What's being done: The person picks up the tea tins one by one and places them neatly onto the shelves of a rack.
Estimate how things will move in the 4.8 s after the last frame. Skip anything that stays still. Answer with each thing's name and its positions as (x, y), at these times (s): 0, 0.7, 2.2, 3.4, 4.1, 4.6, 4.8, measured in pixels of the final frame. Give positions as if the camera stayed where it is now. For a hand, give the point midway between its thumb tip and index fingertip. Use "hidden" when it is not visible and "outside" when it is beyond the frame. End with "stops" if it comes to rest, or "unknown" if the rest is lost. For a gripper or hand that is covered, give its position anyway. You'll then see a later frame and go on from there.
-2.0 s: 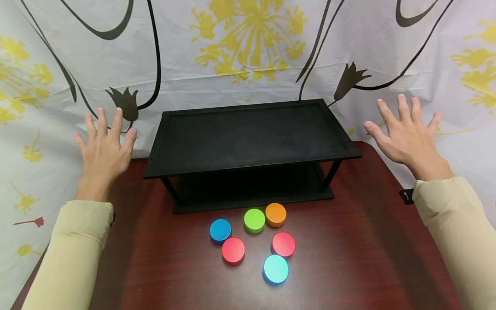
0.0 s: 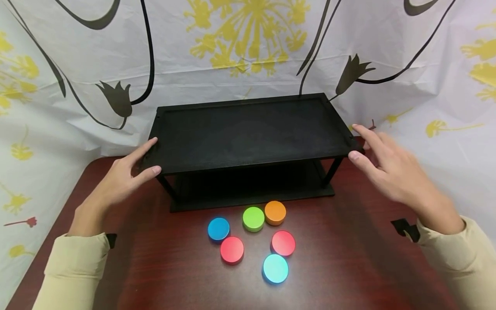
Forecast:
red round tea tin: (283, 245) (283, 245) (283, 245) (283, 245) (284, 240) (290, 228) (294, 222)
right hand: (358, 140) (337, 167) (289, 226) (285, 246) (286, 242) (294, 231) (297, 225)

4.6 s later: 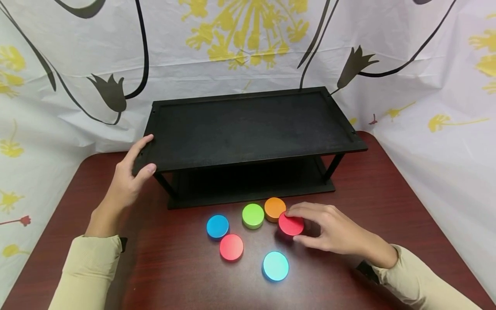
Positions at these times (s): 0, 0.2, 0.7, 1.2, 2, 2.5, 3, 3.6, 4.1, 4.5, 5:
red round tea tin: (291, 226) (294, 220) (302, 209) (315, 192) (333, 169) (343, 148) (347, 137) (345, 130) (342, 128) stops
right hand: (294, 229) (298, 224) (306, 212) (318, 193) (338, 166) (348, 146) (352, 137) (350, 130) (348, 128) stops

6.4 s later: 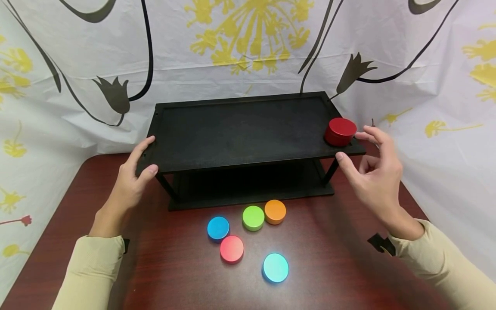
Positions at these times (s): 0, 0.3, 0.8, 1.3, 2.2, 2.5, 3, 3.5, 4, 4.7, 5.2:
blue round tea tin: (275, 269) (275, 269) (275, 269) (275, 269) (275, 269) (275, 269) (275, 269) (275, 270) (275, 267) (278, 246) (278, 236)
right hand: (357, 141) (348, 151) (326, 174) (302, 199) (279, 241) (277, 249) (276, 262) (275, 271) (276, 266) (278, 246) (279, 234)

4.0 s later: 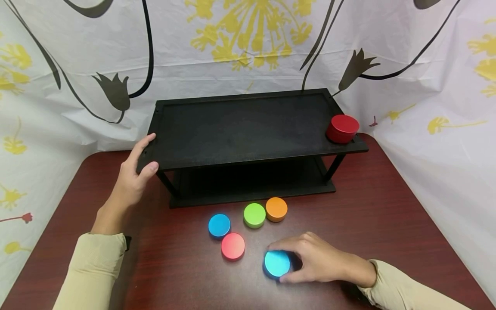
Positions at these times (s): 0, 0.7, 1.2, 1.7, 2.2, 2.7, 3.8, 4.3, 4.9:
blue round tea tin: (277, 264) (279, 244) (280, 234) (284, 213) (294, 188) (297, 167) (304, 138) (306, 134) (308, 133)
right hand: (278, 264) (279, 244) (281, 232) (285, 213) (293, 188) (298, 166) (306, 135) (308, 129) (309, 127)

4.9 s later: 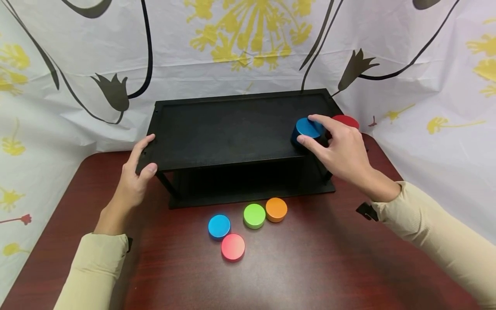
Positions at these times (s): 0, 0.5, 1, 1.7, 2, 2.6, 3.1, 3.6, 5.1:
right hand: (309, 128) (310, 127) (311, 127) (313, 128) (309, 140) (304, 166) (294, 181) (286, 196) (278, 210)

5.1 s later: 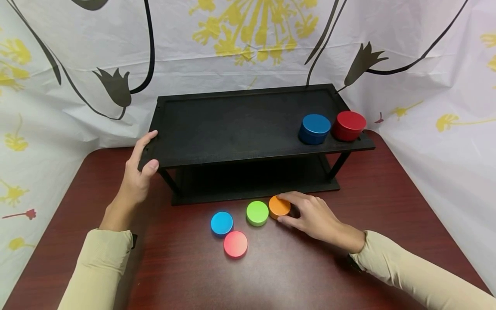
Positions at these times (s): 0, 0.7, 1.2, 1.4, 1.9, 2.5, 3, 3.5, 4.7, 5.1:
orange round tea tin: (280, 207) (280, 206) (279, 196) (279, 194) (277, 190) (276, 185) (275, 180) (276, 174) (276, 139) (277, 134)
right hand: (282, 208) (283, 207) (282, 198) (283, 195) (281, 191) (279, 185) (279, 181) (280, 174) (279, 141) (280, 135)

